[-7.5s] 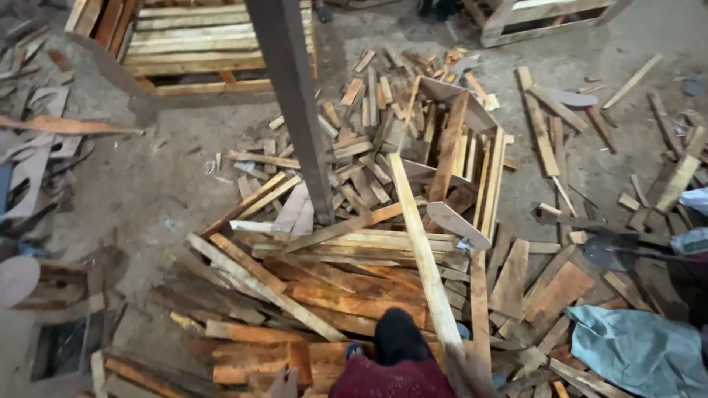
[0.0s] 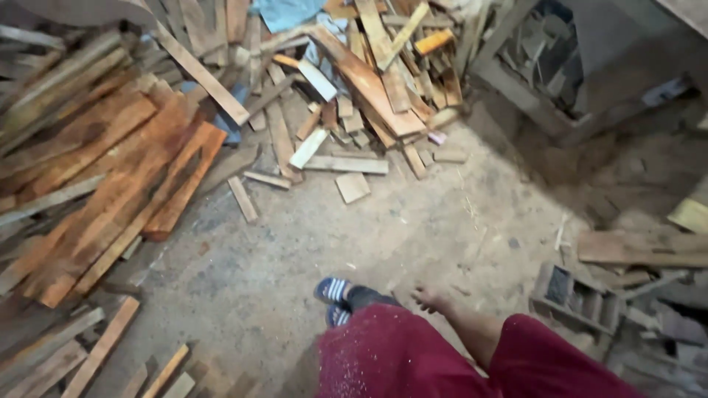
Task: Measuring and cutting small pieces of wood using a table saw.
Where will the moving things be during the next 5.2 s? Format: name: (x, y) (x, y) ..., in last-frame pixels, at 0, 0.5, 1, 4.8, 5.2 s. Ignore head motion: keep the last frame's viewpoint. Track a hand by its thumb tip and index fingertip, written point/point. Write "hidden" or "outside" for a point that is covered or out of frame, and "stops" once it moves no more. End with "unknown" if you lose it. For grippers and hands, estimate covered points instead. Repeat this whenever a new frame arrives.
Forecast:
long tan board: (382, 51) (382, 51) (382, 51) (353, 90) (383, 73)
right hand: (408, 291)/(409, 294) (397, 317)/(401, 315) (431, 306)/(430, 312) (383, 140)/(385, 141) (449, 103)/(444, 107)

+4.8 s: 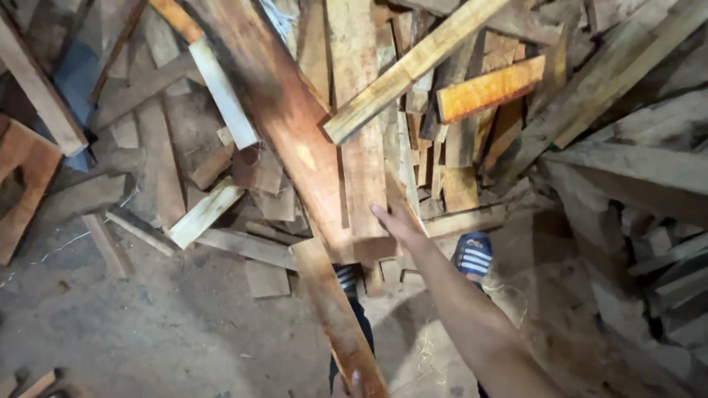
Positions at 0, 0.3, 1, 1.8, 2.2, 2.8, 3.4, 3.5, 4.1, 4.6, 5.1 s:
short orange-brown plank: hidden hidden (317, 332) (325, 331) (327, 330) (602, 370) outside outside outside outside outside
long tan board: (356, 105) (423, 95) (444, 82) (444, 82) (444, 82) hidden hidden hidden hidden hidden hidden
wide reddish wood slab: (290, 116) (290, 116) (324, 147) (425, 46) stops
right hand: (375, 208)/(380, 201) (506, 198)/(495, 200) (413, 228)/(410, 224) (346, 300)/(343, 310) (365, 397)/(364, 390) outside outside outside outside outside outside

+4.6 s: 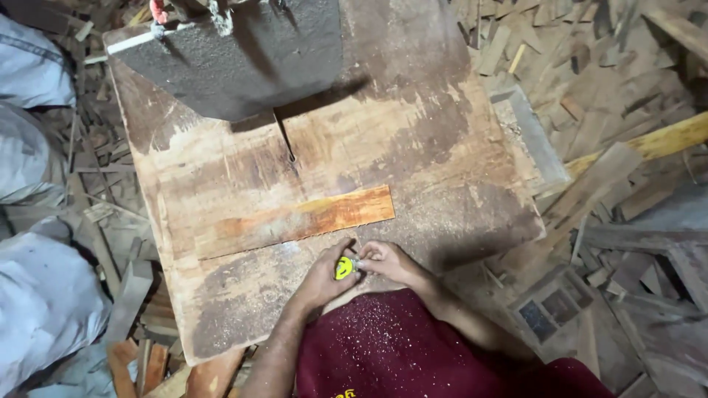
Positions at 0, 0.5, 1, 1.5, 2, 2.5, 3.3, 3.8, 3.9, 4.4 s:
short orange-brown plank: (299, 222) (301, 218) (227, 223) (212, 202) (208, 186) (208, 184) (302, 245) stops
yellow tape measure: (345, 268) (330, 278) (314, 289) (314, 289) (314, 289) (314, 289) (345, 279) (282, 245) (269, 241) (254, 240)
left hand: (359, 276)/(349, 238) (341, 275)/(332, 253) (249, 236)/(219, 210) (231, 211)/(202, 187) (230, 194)/(200, 170) (233, 203)/(206, 179) (362, 285)/(343, 250) (290, 252)/(287, 240) (277, 242)/(274, 231) (258, 243)/(246, 240)
right hand: (360, 264)/(359, 260) (354, 245)/(356, 226) (259, 229)/(249, 193) (242, 205)/(230, 168) (238, 186)/(227, 151) (245, 189)/(232, 161) (353, 269)/(347, 255) (404, 196)/(407, 198) (414, 188)/(416, 190) (386, 215)/(398, 181)

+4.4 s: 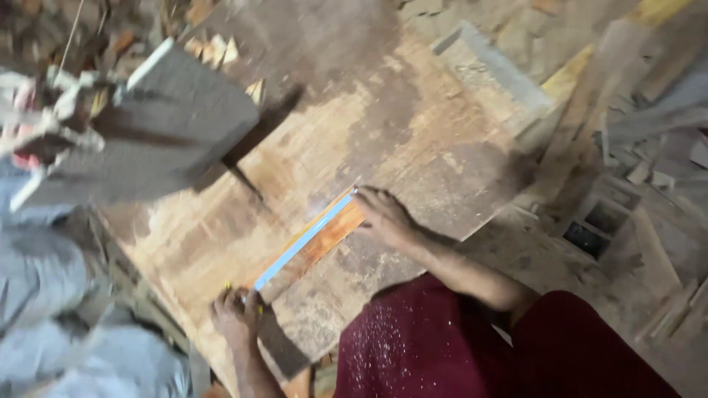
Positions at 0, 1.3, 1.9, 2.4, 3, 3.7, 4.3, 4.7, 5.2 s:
yellow tape measure: (246, 298) (324, 277) (330, 246) (341, 250) (332, 270) (327, 267) stops
teal pencil: hidden hidden (480, 66) (460, 156) (409, 197) (392, 224) (383, 231) stops
left hand: (253, 296)/(241, 297) (329, 253)/(321, 253) (347, 232)/(333, 233) (359, 239)/(349, 242) (349, 257)/(339, 260) (341, 254)/(334, 256) stops
right hand: (355, 229)/(353, 194) (488, 112)/(485, 108) (477, 59)/(478, 59) (455, 154)/(448, 160) (390, 202)/(387, 203) (374, 231)/(370, 228) (368, 239)/(363, 237) (367, 236)/(362, 235) (367, 231)/(365, 232)

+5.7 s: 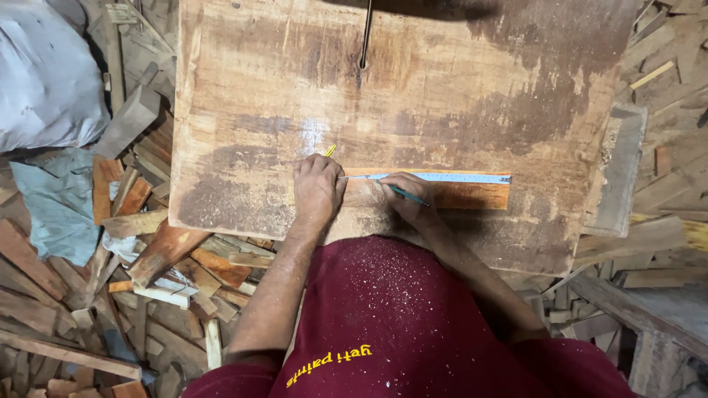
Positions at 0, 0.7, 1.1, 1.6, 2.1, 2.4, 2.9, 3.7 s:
short orange-brown plank: (402, 189) (402, 189) (402, 189) (402, 189) (402, 189) (409, 171) (403, 109) (408, 81)
yellow tape measure: (321, 175) (322, 173) (322, 172) (308, 191) (263, 204) (280, 197) stops
teal pencil: (404, 193) (404, 189) (406, 190) (657, 241) hidden hidden hidden hidden
left hand: (346, 178)/(339, 172) (348, 177)/(340, 170) (346, 176)/(339, 170) (326, 192)/(321, 186) (316, 210)/(298, 176) (354, 197)/(348, 152) (344, 131)/(337, 85) (348, 92)/(341, 42)
right hand: (385, 184)/(383, 182) (386, 184)/(384, 181) (383, 185)/(380, 183) (643, 200)/(622, 189) (562, 184)/(578, 177) (407, 201)/(424, 159) (397, 131)/(412, 85) (401, 95)/(416, 47)

